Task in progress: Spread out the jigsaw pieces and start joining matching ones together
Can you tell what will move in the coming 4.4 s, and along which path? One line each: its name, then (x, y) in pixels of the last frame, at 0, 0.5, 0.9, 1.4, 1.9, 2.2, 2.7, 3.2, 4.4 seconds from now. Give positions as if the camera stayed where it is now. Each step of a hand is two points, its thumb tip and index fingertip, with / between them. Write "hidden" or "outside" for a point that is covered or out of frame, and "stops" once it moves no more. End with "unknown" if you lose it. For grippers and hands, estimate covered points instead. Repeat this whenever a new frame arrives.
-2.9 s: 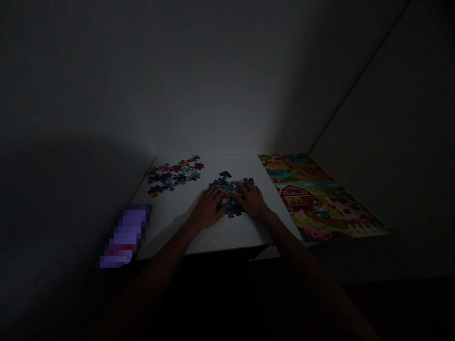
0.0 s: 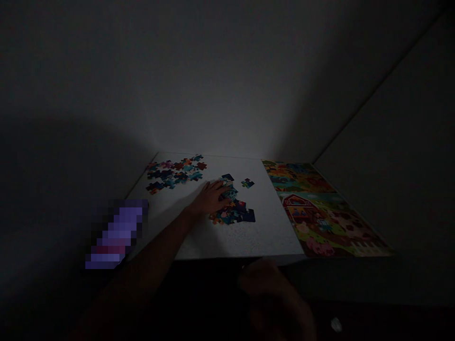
pile of colorful jigsaw pieces: (231, 203) (226, 201) (223, 199) (225, 199) stops
left hand: (229, 200)/(230, 189) (218, 193)/(223, 186) (215, 200)/(219, 189) (221, 211)/(218, 196) (223, 216)/(219, 199) (223, 216)/(221, 202) (226, 211)/(226, 195) (232, 204)/(233, 189) (231, 191)/(232, 181)
right hand: (240, 281)/(227, 254) (220, 206)/(224, 193) (226, 200)/(224, 191) (225, 195)/(229, 184) (228, 192)/(229, 185) (234, 190)/(231, 187) (235, 190)/(234, 185) (237, 188)/(233, 185) (239, 189)/(237, 185)

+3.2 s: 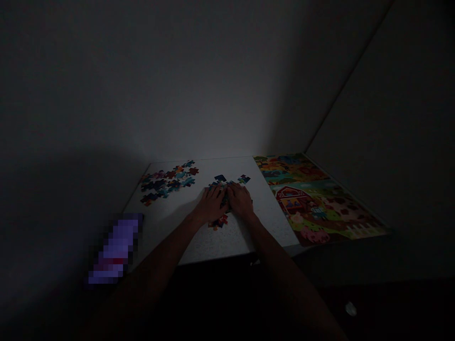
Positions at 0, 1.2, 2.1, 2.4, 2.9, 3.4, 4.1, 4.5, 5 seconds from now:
left hand: (226, 205)/(226, 189) (224, 192)/(225, 181) (214, 205)/(216, 192) (212, 209)/(215, 196) (215, 216)/(218, 205) (217, 218)/(223, 209) (218, 219)/(224, 205) (220, 216)/(224, 201) (227, 207)/(227, 192)
right hand: (229, 188)/(226, 185) (231, 189)/(229, 185) (230, 190)/(232, 184) (226, 191)/(233, 183) (224, 191)/(233, 182) (216, 193)/(213, 186) (231, 188)/(234, 179) (236, 196)/(238, 186) (235, 204)/(240, 193)

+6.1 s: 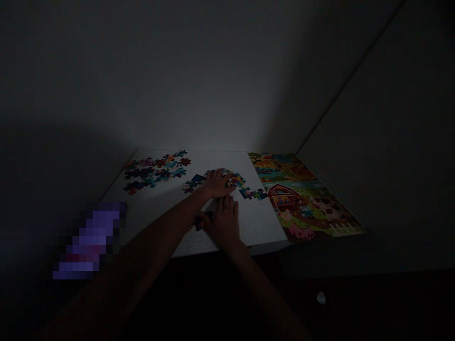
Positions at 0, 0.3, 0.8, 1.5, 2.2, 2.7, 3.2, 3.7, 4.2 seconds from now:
pile of colorful jigsaw pieces: (219, 192) (216, 192) (215, 192) (215, 191) (213, 189) (212, 189) (215, 187) (215, 184) (218, 179)
left hand: (235, 187)/(232, 174) (226, 182)/(226, 171) (207, 183)/(210, 175) (200, 211)/(198, 196) (220, 219)/(218, 202) (232, 210)/(233, 202) (235, 200)/(236, 191) (238, 192)/(238, 182) (235, 181)/(235, 172)
right hand: (200, 213)/(221, 196) (191, 217)/(201, 198) (214, 205)/(210, 193) (231, 182)/(231, 177) (209, 177)/(214, 173) (201, 181)/(201, 185) (239, 185)/(242, 179) (241, 195)/(246, 186) (229, 206)/(240, 192)

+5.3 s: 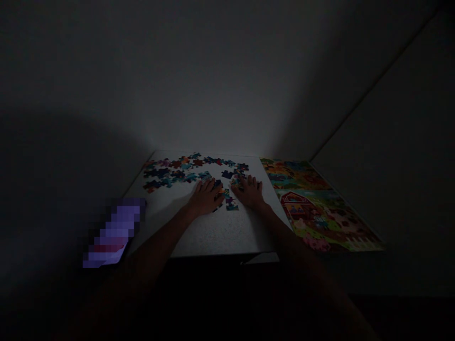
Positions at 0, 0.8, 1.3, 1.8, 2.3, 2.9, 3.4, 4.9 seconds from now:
pile of colorful jigsaw pieces: (225, 182) (227, 184) (230, 184) (235, 182) (239, 180) (234, 173) (225, 174) (233, 166)
left hand: (223, 197)/(221, 184) (238, 213)/(237, 201) (241, 215)/(241, 199) (238, 197)/(239, 186) (243, 183)/(242, 175) (234, 168)/(235, 165) (221, 183)/(223, 175) (225, 177)/(222, 170)

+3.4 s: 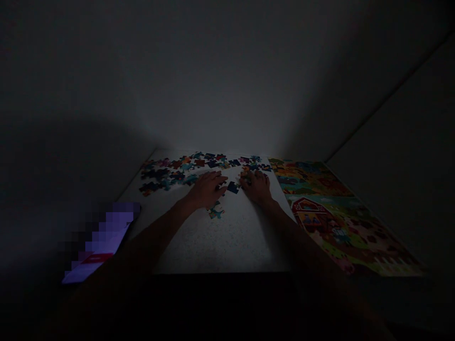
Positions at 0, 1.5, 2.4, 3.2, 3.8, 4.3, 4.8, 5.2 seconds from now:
pile of colorful jigsaw pieces: (229, 177) (238, 168) stops
navy and red jigsaw piece: hidden (231, 176) (220, 181) (212, 202) (213, 208) (217, 217) (220, 218) (222, 217)
left hand: (225, 187)/(227, 178) (229, 180)/(226, 171) (214, 190)/(222, 186) (200, 210)/(210, 197) (202, 214)/(211, 196) (205, 216)/(216, 204) (214, 227)/(222, 206) (223, 229)/(225, 205)
right hand: (241, 180)/(248, 172) (256, 173)/(258, 172) (256, 184)/(253, 176) (249, 209)/(246, 202) (252, 209)/(248, 203) (253, 208)/(249, 203) (250, 207)/(249, 202) (239, 188)/(239, 184)

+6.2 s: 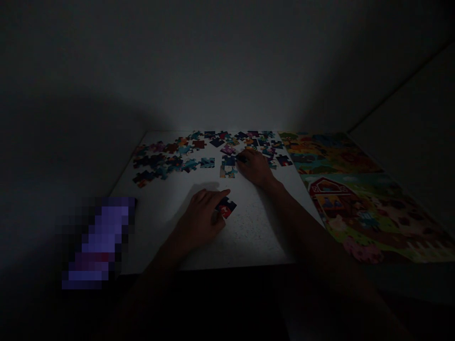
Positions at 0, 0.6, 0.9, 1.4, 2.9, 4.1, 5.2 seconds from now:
navy and red jigsaw piece: (225, 207) (221, 203) (222, 203) (222, 207) (209, 196) stops
left hand: (217, 216)/(230, 192) (219, 205)/(217, 189) (217, 213)/(224, 188) (220, 216)/(223, 191) (208, 203)/(204, 185) (203, 202)/(205, 190) (197, 199)/(204, 187)
right hand: (239, 161)/(237, 156) (239, 162)/(236, 156) (239, 162)/(236, 156) (239, 162)/(236, 156) (272, 150)/(268, 145) (268, 153)/(265, 150) (257, 154)/(257, 147)

